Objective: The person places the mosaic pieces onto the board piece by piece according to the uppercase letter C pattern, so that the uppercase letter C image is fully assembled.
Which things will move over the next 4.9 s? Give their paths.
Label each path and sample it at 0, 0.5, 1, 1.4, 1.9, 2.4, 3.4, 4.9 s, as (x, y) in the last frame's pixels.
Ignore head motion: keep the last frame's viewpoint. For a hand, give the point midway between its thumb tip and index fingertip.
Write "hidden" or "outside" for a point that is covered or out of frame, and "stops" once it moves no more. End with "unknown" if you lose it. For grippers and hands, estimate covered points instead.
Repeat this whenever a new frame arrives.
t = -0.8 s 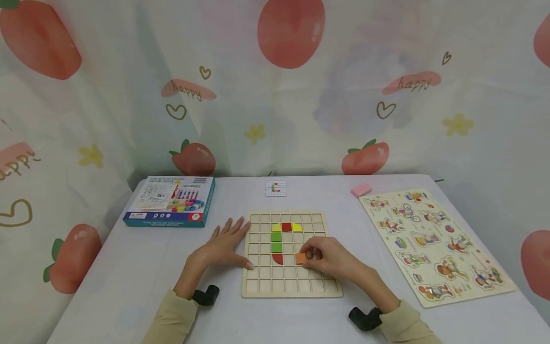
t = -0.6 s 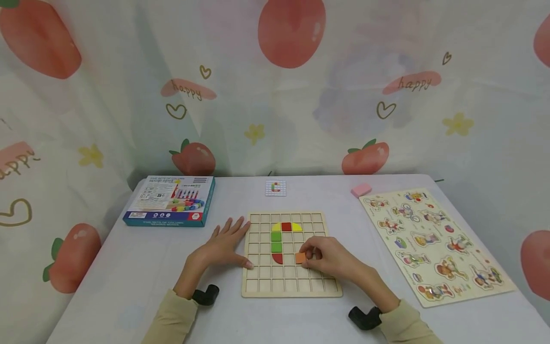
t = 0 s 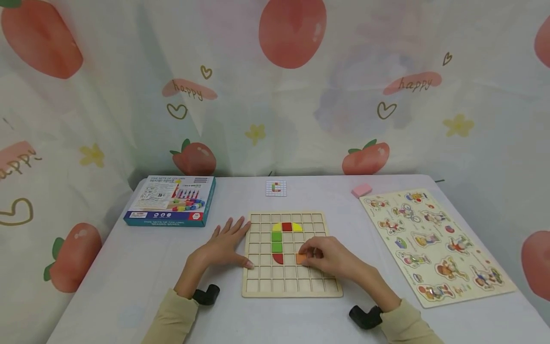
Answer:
orange square mosaic tile: (302, 259) (301, 260) (301, 259) (301, 259) (301, 259) (301, 259) (292, 256) (289, 258)
right hand: (311, 258) (302, 251) (300, 248) (301, 239) (325, 242) (323, 250) (302, 252) (350, 258)

